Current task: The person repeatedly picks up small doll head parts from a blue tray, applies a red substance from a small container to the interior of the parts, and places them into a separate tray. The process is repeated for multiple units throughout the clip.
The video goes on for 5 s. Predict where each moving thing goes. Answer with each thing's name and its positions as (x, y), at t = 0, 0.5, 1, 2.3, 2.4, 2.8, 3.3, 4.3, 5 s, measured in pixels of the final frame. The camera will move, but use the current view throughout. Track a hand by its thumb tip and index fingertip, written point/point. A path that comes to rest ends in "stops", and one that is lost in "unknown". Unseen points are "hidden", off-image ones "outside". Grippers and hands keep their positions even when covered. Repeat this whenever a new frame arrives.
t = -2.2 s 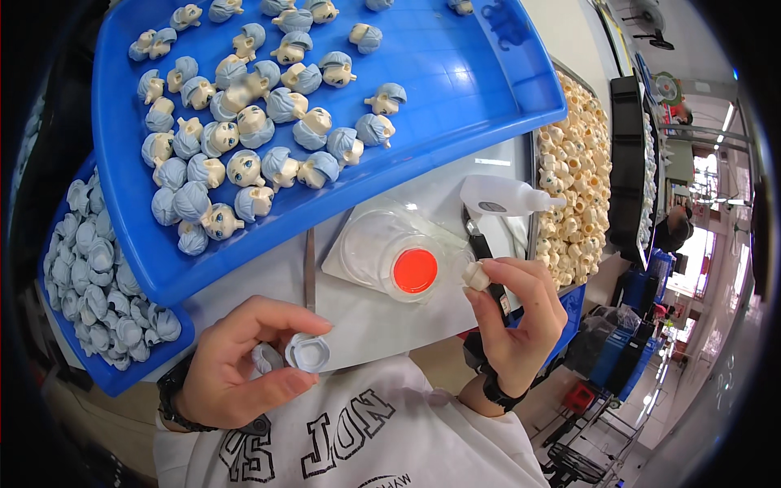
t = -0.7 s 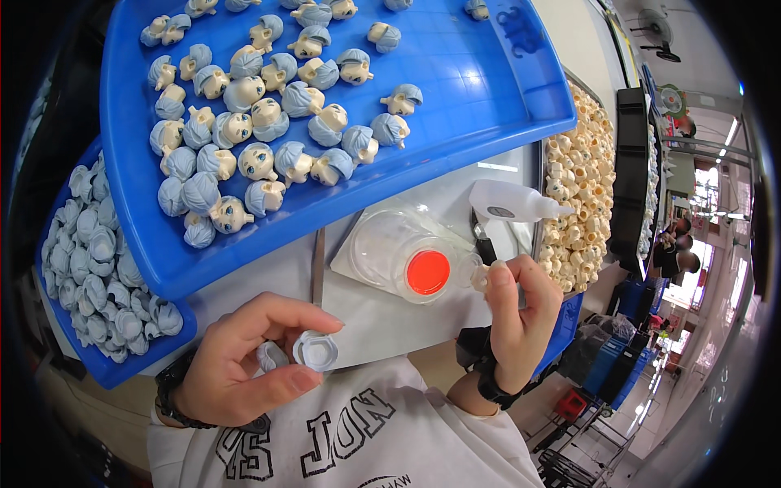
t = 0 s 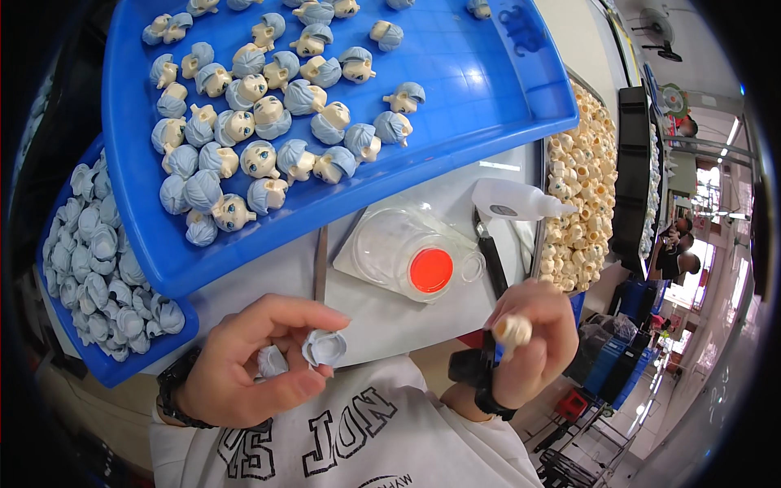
cream doll face piece: (511, 331) (381, 389) (372, 391) (185, 264) (168, 251) (175, 217) stops
light blue doll hair cap: (323, 349) (349, 374) (346, 389) (170, 282) (148, 262) (183, 227) stops
light blue doll hair cap: (271, 361) (274, 372) (271, 374) (185, 353) (178, 350) (290, 352) (322, 373) hidden (336, 367)
cream doll face piece: hidden hidden hidden hidden hidden hidden (576, 314) (366, 393) (493, 279)
left hand: (322, 381)/(335, 320) (340, 401)/(350, 349) (342, 422)/(346, 363) (128, 279)/(234, 245) (122, 255)/(234, 225) (280, 369)/(313, 345) (334, 419)/(367, 368) (346, 397)/(352, 380) (342, 394)/(358, 354)
right hand: (503, 338)/(507, 316) (369, 390)/(388, 369) (360, 393)/(377, 371) (567, 305)/(599, 288) (580, 286)/(601, 274) (571, 266)/(581, 259) (568, 321)/(578, 302) (389, 392)/(394, 381) (487, 286)/(499, 277)

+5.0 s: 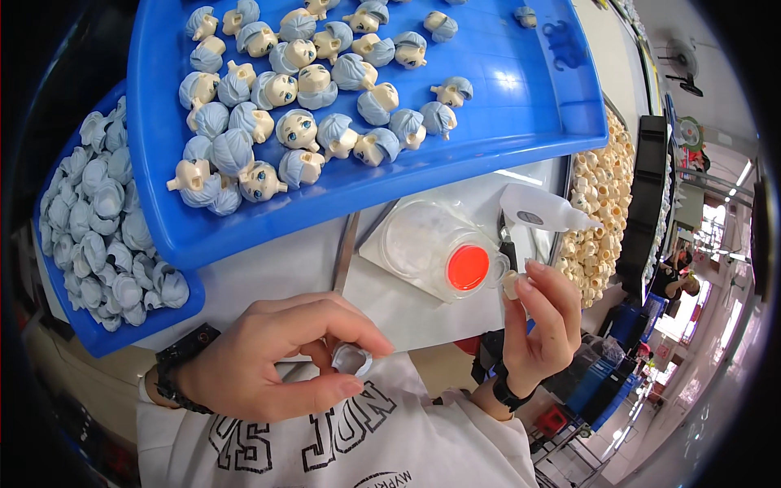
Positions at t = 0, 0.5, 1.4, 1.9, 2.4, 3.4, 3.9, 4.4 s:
right hand: (505, 291)/(520, 283) (506, 292)/(516, 281) (504, 295)/(523, 270) (503, 291)/(522, 268) (502, 286)/(522, 271) (522, 268)/(520, 284) (532, 260)/(524, 294) (542, 252)/(517, 289)

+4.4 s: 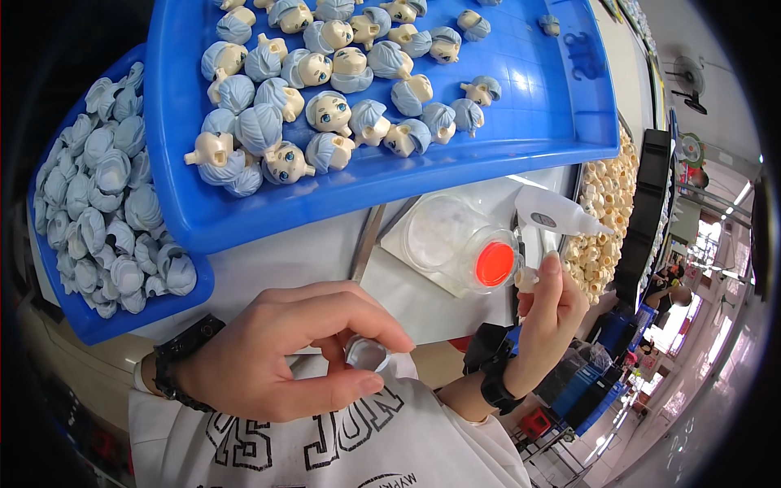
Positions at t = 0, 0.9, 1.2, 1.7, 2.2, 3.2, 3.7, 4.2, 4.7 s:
light blue doll hair cap: (367, 355) (382, 358) (388, 373) (386, 389) (392, 382) (373, 370) (393, 410) (270, 82) (289, 10)
cream doll face piece: (527, 279) (421, 381) (419, 379) (418, 387) (415, 387) (391, 375) (406, 403) (279, 86) (280, 26)
left hand: (375, 391)/(399, 347) (364, 382)/(400, 334) (370, 398)/(404, 358) (377, 420)/(400, 376) (377, 411)/(403, 364) (372, 405)/(389, 293) (397, 450)/(435, 350) (284, 349)/(189, 114) (115, 300)/(46, 262)
right hand: (553, 253)/(525, 288) (388, 396)/(433, 360) (386, 389)/(432, 358) (385, 397)/(429, 369) (380, 403)/(421, 367) (356, 382)/(389, 359) (357, 432)/(384, 382) outside outside

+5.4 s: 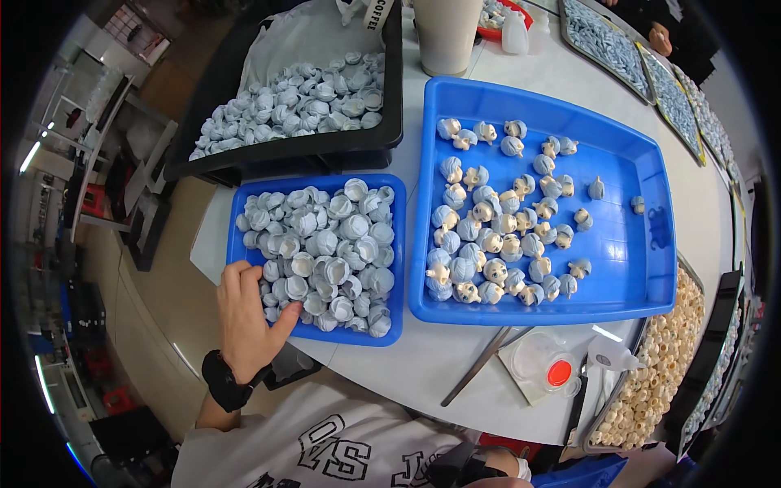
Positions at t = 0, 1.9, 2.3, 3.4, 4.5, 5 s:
handful of light blue doll hair caps: hidden (244, 287) (241, 290) (225, 330) (440, 376) (448, 375)
left hand: (288, 305)/(262, 270) (260, 278)/(255, 279) (262, 277)/(254, 280) (218, 318)/(249, 291) (443, 391)/(464, 373) (452, 397)/(473, 369)

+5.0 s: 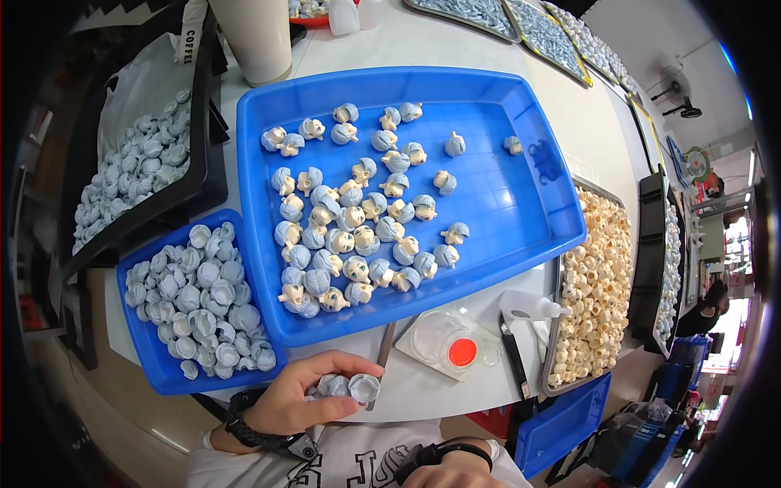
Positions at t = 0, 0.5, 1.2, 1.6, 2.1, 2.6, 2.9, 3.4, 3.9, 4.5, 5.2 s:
handful of light blue doll hair caps: (348, 388) (347, 388) (340, 380) (321, 375) (334, 393) (330, 389) (342, 413) (351, 417) (338, 389) (337, 398) (339, 397)
left hand: (358, 410)/(374, 373) (353, 403)/(368, 370) (337, 380)/(356, 356) (319, 376)/(339, 354) (335, 400)/(363, 379) (333, 397)/(360, 376) (343, 428)/(379, 406) (344, 423)/(384, 409) (337, 401)/(355, 370) (329, 401)/(359, 380) (329, 402)/(359, 380)

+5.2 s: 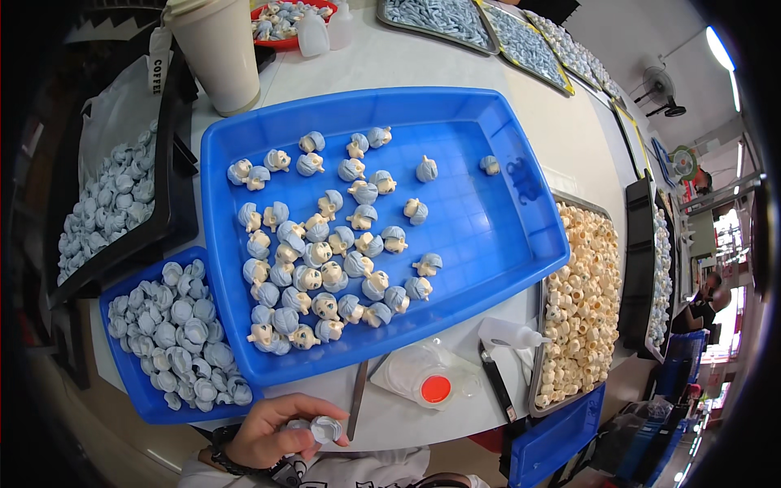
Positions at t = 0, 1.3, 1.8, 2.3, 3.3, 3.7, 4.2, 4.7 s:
left hand: (307, 435)/(336, 412) (309, 432)/(338, 412) (309, 431)/(338, 410) (310, 431)/(338, 409) (306, 431)/(339, 408) outside/(366, 477) outside/(364, 470) (375, 480)/(369, 463)
right hand: outside outside outside outside outside (494, 481)/(470, 469) (488, 486)/(465, 473) outside

